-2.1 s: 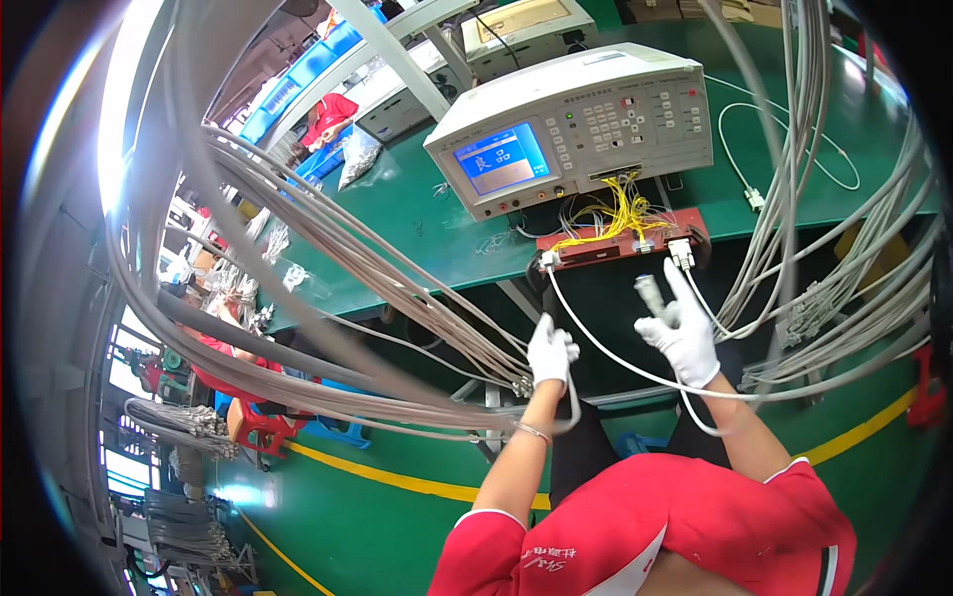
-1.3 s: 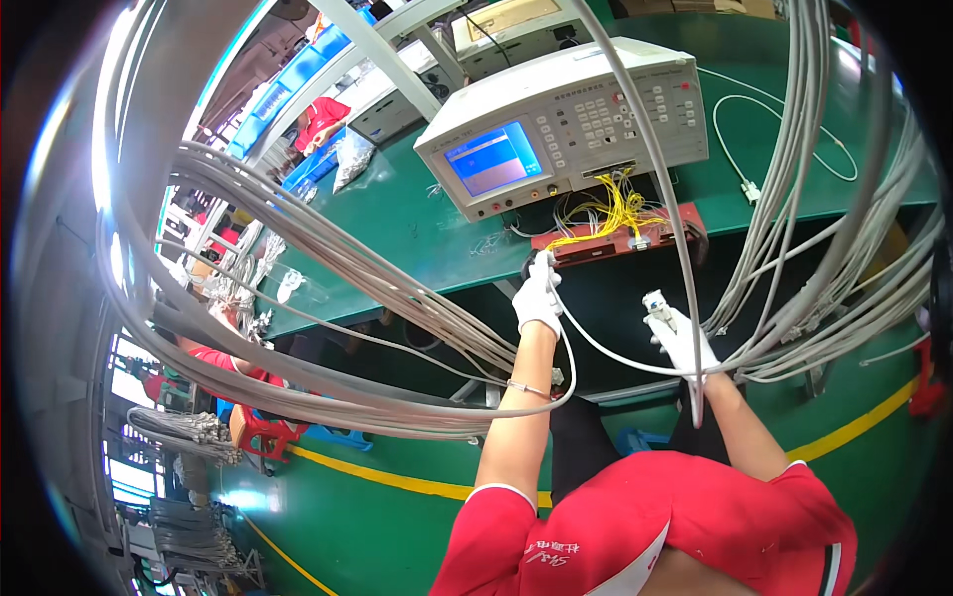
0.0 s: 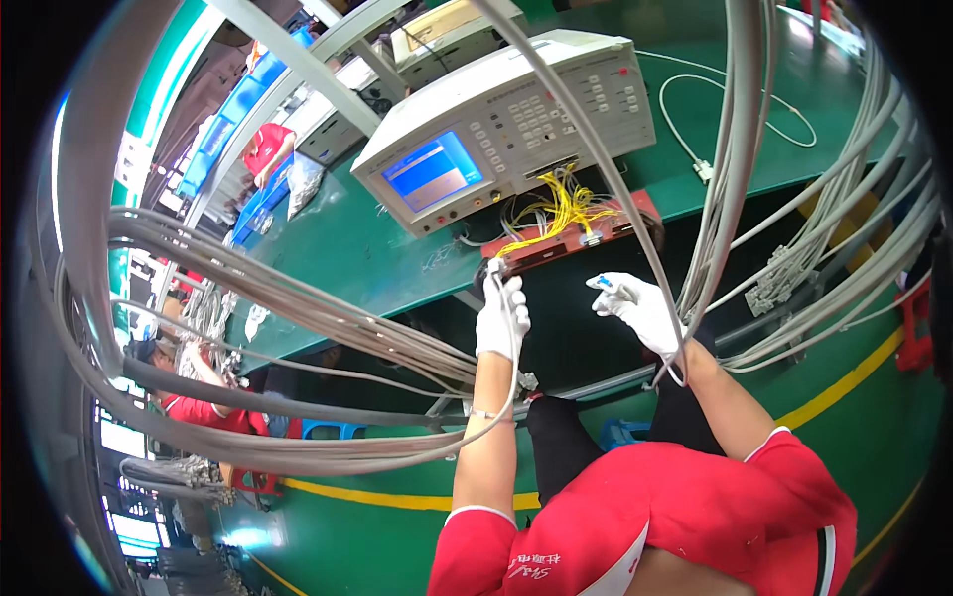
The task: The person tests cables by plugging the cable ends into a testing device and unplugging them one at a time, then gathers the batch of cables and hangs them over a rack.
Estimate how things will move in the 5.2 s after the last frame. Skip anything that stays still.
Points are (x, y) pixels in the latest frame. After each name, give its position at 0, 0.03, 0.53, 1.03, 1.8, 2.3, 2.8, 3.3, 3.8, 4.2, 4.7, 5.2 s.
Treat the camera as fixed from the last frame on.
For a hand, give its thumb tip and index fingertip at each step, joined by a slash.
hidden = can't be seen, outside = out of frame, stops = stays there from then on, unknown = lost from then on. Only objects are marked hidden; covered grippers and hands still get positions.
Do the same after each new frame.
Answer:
grey cable with connectors: (596, 149) (590, 146) (637, 143) (674, 154) (585, 275) (585, 275) (585, 275) (585, 275) (585, 275) (573, 358) (426, 260) (372, 326)
grey cable with connectors: hidden hidden hidden hidden hidden hidden hidden (459, 172) (569, 136) (509, 135) (442, 164) (478, 178)
left hand: (498, 277)/(519, 277) (494, 287)/(520, 286) (570, 412)/(577, 424) (565, 407)/(573, 419) (419, 390)/(415, 374) (58, 280)/(53, 260) unknown
right hand: (614, 303)/(602, 282) (611, 302)/(600, 280) (634, 246)/(621, 263) (630, 230)/(617, 250) (667, 249)/(684, 198) (613, 291)/(605, 255) (491, 358)/(485, 325) (597, 363)/(594, 366) (599, 302)/(605, 244) (650, 249)/(657, 228) (626, 320)/(623, 310) (627, 304)/(620, 315)

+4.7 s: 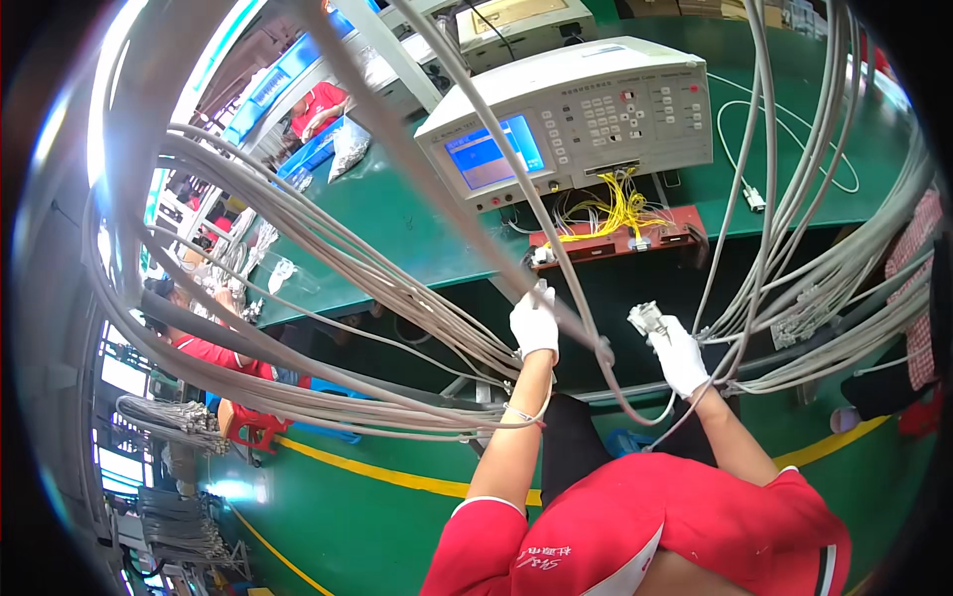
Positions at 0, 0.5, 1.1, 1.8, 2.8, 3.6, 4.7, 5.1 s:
grey cable with connectors: (476, 238) (411, 295) (411, 295) hidden hidden hidden hidden hidden
grey cable with connectors: (506, 149) (540, 168) (461, 232) (470, 242) (480, 207) (457, 220) hidden hidden
bundle of grey cables: (812, 171) (812, 171) (812, 171) (812, 171) (812, 171) (812, 171) hidden (899, 170)
left hand: (554, 287)/(553, 285) (551, 272)/(554, 268) (549, 332)/(562, 333) (554, 374)/(560, 377) (529, 271)/(549, 286) (572, 290)/(574, 316) unknown
right hand: (660, 329)/(658, 320) (664, 313)/(655, 323) (662, 287)/(654, 282) (682, 254)/(668, 275) (704, 271)/(673, 283) (669, 302)/(651, 326) unknown

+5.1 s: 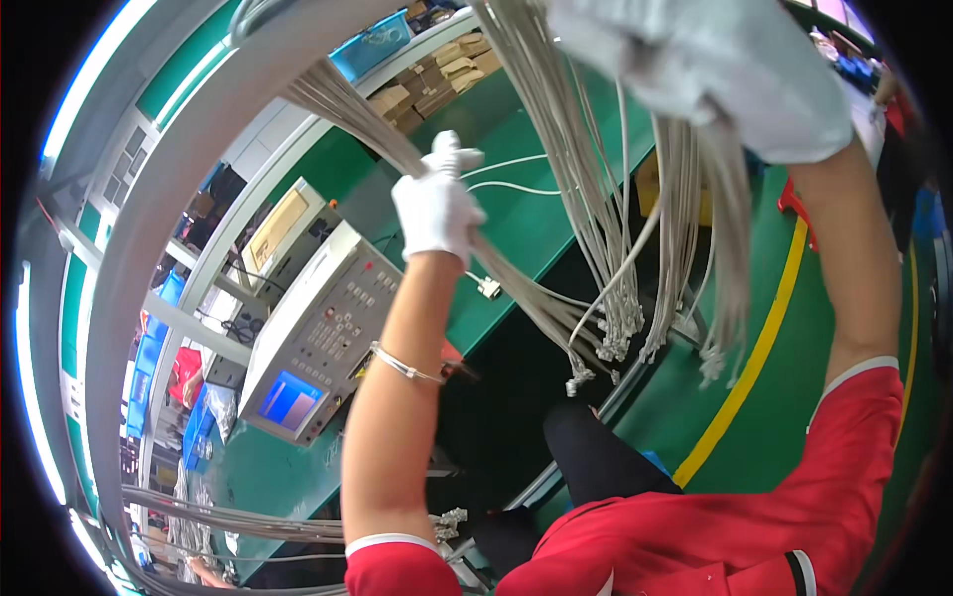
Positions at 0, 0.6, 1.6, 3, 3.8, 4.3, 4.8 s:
bundle of grey cables: (573, 134) (589, 51) outside outside (553, 120) (549, 246) (549, 246)
left hand: (462, 130)/(481, 151) (537, 110)/(490, 109) (599, 140)/(573, 134) (585, 144)/(584, 163) (506, 296)/(482, 263) (115, 524)/(99, 512) unknown
right hand: (679, 122)/(671, 121) (691, 228)/(689, 206) (625, 103)/(643, 58) (776, 257)/(775, 248) (700, 269)/(697, 261) (686, 340)/(700, 339) (319, 503)/(301, 476)

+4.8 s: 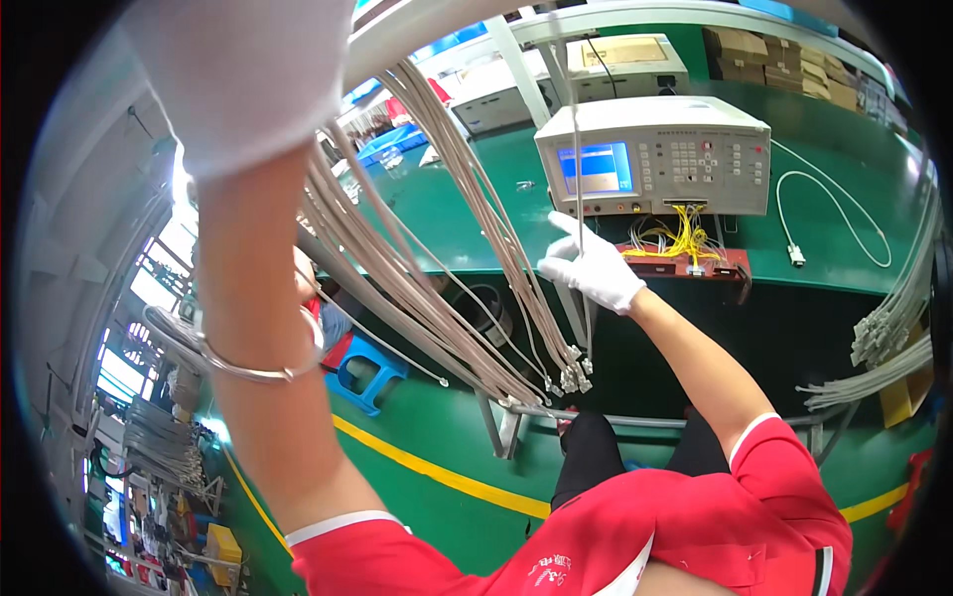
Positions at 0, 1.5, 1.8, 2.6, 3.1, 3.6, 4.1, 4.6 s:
grey cable with connectors: hidden (812, 218) (742, 266) (880, 258) (895, 283) (773, 394) stops
grey cable with connectors: hidden hidden hidden hidden hidden (599, 166) (582, 186) (632, 179)
right hand: (557, 265)/(560, 231) (696, 366)/(692, 362) (685, 341)/(685, 333) (715, 288)/(708, 296) (729, 275)/(710, 285) (575, 354)/(581, 333) (659, 373)/(651, 373) (676, 324)/(687, 285)

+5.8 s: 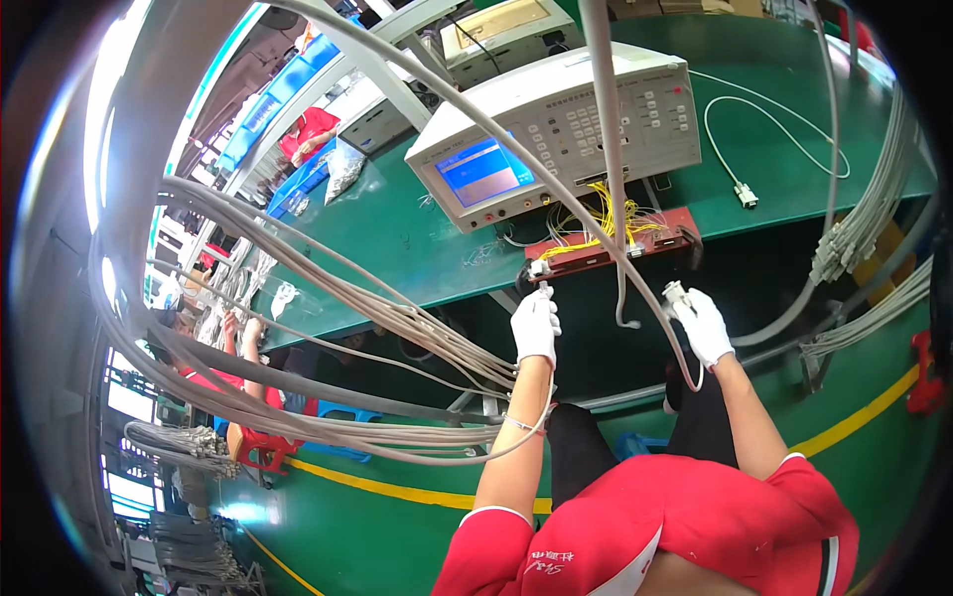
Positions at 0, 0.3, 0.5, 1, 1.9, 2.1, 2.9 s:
grey cable with connectors: (529, 156) (495, 155) (531, 154) (530, 136) (567, 138) (575, 146) (565, 148)
left hand: (548, 291)/(555, 291) (544, 290)/(545, 292) (537, 293)/(533, 294) (538, 287)/(547, 289) (544, 285)/(536, 286) (546, 301)/(544, 308) (542, 282)/(555, 289)
right hand: (680, 305)/(683, 301) (674, 298)/(668, 300) (656, 310)/(647, 315) (634, 310)/(626, 320) (618, 315)/(612, 321) stops

